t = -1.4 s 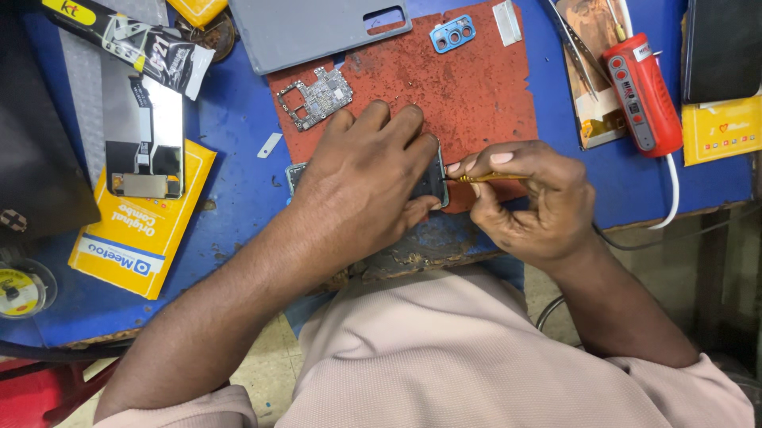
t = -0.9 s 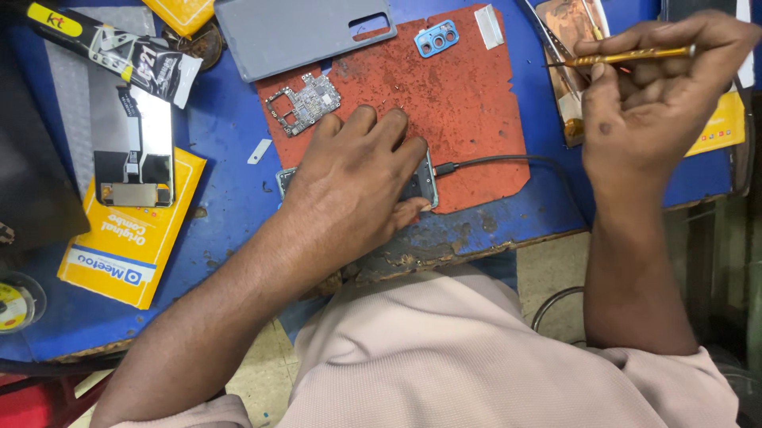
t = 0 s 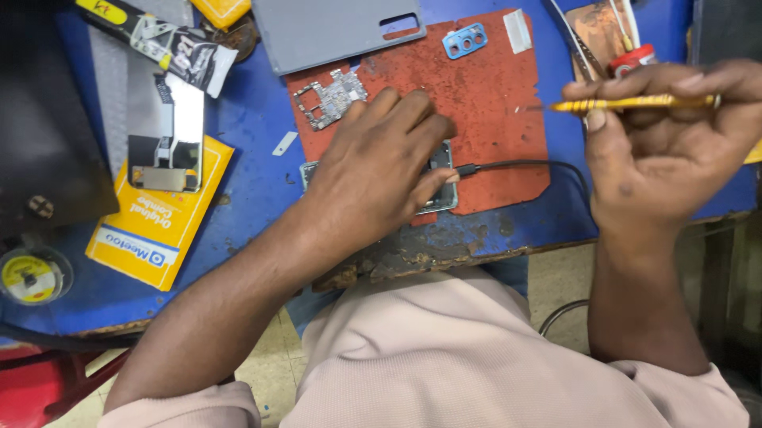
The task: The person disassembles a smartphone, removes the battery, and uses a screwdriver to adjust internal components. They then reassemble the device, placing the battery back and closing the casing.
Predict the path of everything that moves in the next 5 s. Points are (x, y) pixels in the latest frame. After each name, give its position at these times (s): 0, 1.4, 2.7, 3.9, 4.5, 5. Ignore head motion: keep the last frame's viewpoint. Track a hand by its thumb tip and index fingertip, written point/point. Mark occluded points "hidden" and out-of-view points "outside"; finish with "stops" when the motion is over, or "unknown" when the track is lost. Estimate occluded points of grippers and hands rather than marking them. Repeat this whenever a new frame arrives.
gold precision screwdriver: (625, 103) (526, 175) (475, 188) (500, 184) (508, 166) (504, 165)
left hand: (453, 184)/(447, 133) (448, 204)/(453, 140) (437, 207)/(428, 156) stops
right hand: (603, 111)/(674, 97) (508, 177)/(549, 156) (461, 200)/(484, 180) (472, 189)/(510, 168) (481, 166)/(530, 150) (479, 165)/(525, 148)

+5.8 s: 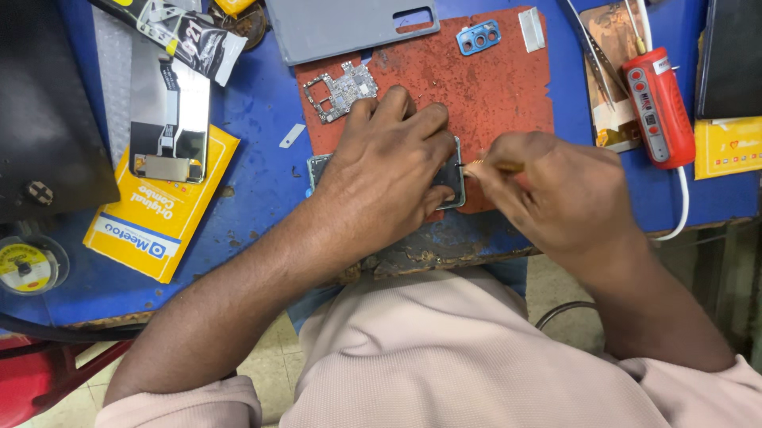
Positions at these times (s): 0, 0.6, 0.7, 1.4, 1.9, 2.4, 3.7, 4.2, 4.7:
gold precision screwdriver: (491, 169) (490, 169) (488, 173) (488, 167) (513, 179) (491, 195) (565, 92) (507, 62) (507, 62)
left hand: (445, 203)/(435, 153) (419, 191)/(441, 155) (408, 181)/(440, 154) (411, 170)/(444, 153) (403, 171)/(440, 147) (413, 169)/(436, 153) (444, 184)/(441, 137) (366, 60)/(375, 53) (355, 55)/(366, 53)
right hand: (472, 175)/(495, 150) (472, 180)/(487, 159) (471, 175)/(487, 156) (468, 181)/(477, 153) (491, 181)/(526, 157) (475, 199)/(490, 178) (519, 107)/(576, 75) (490, 76)/(528, 41) (490, 75)/(529, 41)

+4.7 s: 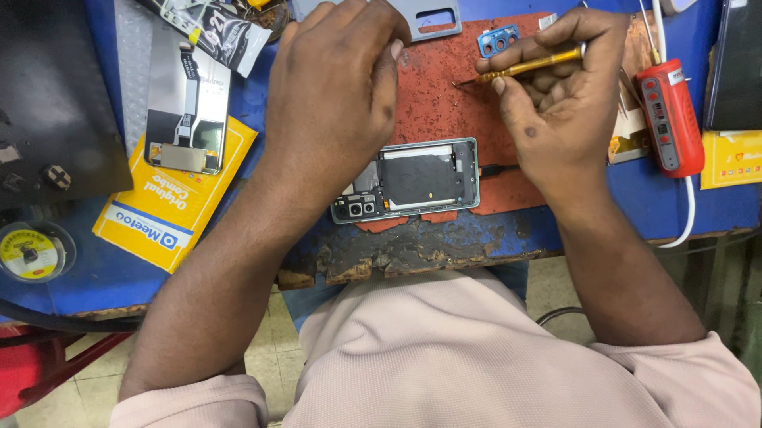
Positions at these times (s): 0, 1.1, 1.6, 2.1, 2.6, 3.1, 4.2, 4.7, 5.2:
gold precision screwdriver: (526, 67) (544, 133) (540, 135) (539, 138) (497, 166) (503, 161) (541, 80) (558, 84) (536, 164)
left hand: (381, 52)/(392, 51) (435, 154)/(440, 137) (434, 157)/(441, 137) (435, 157)/(441, 137) (430, 150)/(435, 139) (427, 144)/(432, 139) (429, 145)/(426, 139) (426, 144)/(422, 138) (438, 179)/(443, 131)
right hand: (508, 79)/(550, 48) (519, 137)/(576, 109) (515, 139)/(571, 110) (514, 140)/(568, 119) (484, 174)/(493, 158) (478, 163)/(494, 147) (509, 91)/(560, 49) (530, 94)/(591, 63) (511, 170)/(571, 143)

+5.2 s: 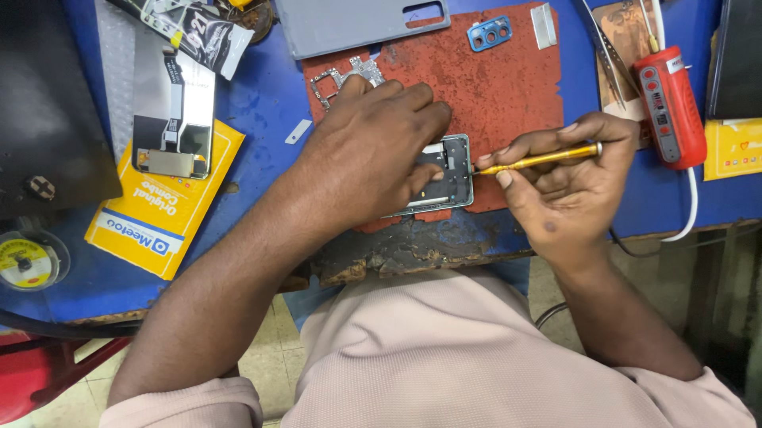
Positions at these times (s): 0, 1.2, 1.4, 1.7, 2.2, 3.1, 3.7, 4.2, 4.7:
gold precision screwdriver: (531, 162) (487, 178) (489, 181) (480, 180) (479, 196) (519, 54) (534, 62) (565, 91) (565, 100)
left hand: (431, 179)/(435, 131) (433, 177)/(432, 133) (429, 176)/(431, 134) (432, 174)/(431, 132) (434, 175)/(430, 132) (390, 98)/(393, 86) (412, 110)/(422, 79) (456, 129)/(442, 113) (459, 129)/(435, 116)
right hand: (506, 168)/(566, 140) (458, 189)/(483, 166) (466, 198)/(477, 180) (456, 192)/(473, 173) (452, 200)/(451, 181) (496, 66)/(541, 32) (501, 69)/(565, 35) (527, 95)/(616, 59) (527, 100)/(610, 85)

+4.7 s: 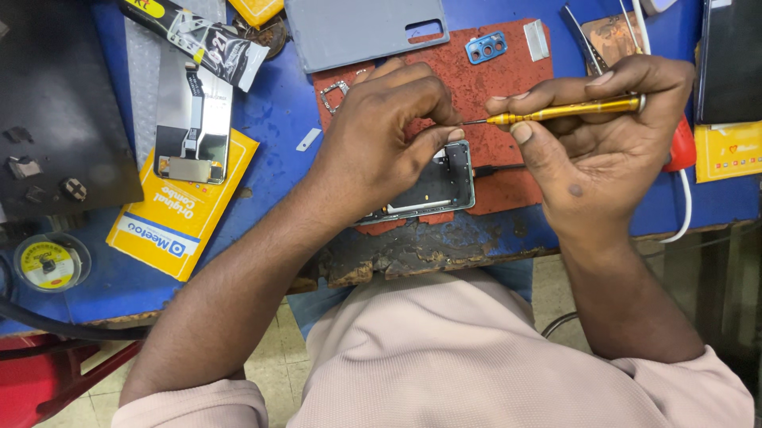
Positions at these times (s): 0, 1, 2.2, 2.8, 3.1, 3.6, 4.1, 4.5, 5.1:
gold precision screwdriver: (557, 112) (574, 141) (522, 210) (497, 206) (500, 218) (500, 205) (522, 199) (528, 188) (590, 171)
left hand: (460, 139)/(438, 127) (412, 89)/(405, 63) (417, 182)/(432, 143) (419, 183)/(425, 150) (418, 184)/(423, 153) (424, 182)/(432, 153) (433, 160)/(440, 149) (449, 152)/(445, 135) (190, 195)/(186, 185)
right hand: (523, 112)/(597, 98) (544, 146)/(594, 116) (493, 217)/(514, 221) (484, 216)/(502, 201) (485, 219)/(504, 196) (482, 219)/(487, 195) (503, 199)/(506, 174) (502, 186)/(509, 154) (572, 167)/(630, 152)

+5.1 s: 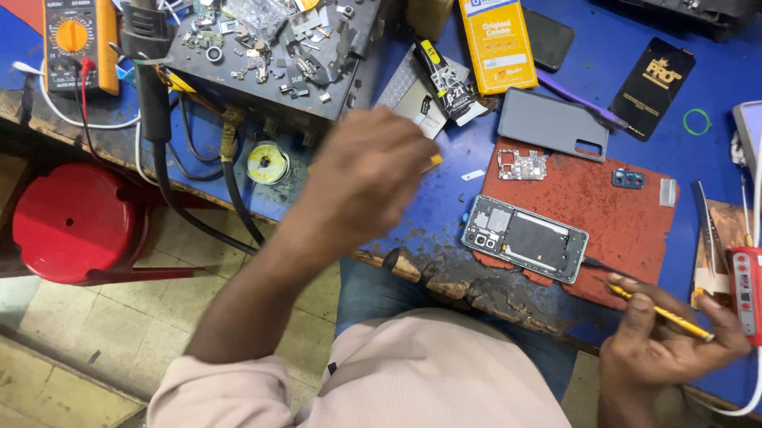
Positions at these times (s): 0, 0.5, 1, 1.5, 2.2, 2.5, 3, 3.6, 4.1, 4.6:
gold precision screwdriver: (656, 310) (635, 308) (634, 304) (633, 302) (636, 300) (636, 300) (636, 303) (637, 302) (635, 298) (651, 303)
left hand: (422, 162)/(432, 156) (356, 107)/(354, 91) (348, 98)/(346, 90) (208, 73)/(213, 49) (158, 79)/(175, 42) (170, 83)/(177, 47) (181, 70)/(181, 44) (175, 64)/(181, 51) (160, 73)/(171, 74) (435, 159)/(445, 148)
right hand: (642, 301)/(695, 310) (617, 296)/(664, 306) (619, 294)/(664, 302) (619, 293)/(660, 299) (620, 291)/(661, 297) (621, 291)/(661, 295) (621, 292)/(663, 298) (620, 291)/(662, 297) (617, 286)/(663, 294) (635, 289)/(686, 299)

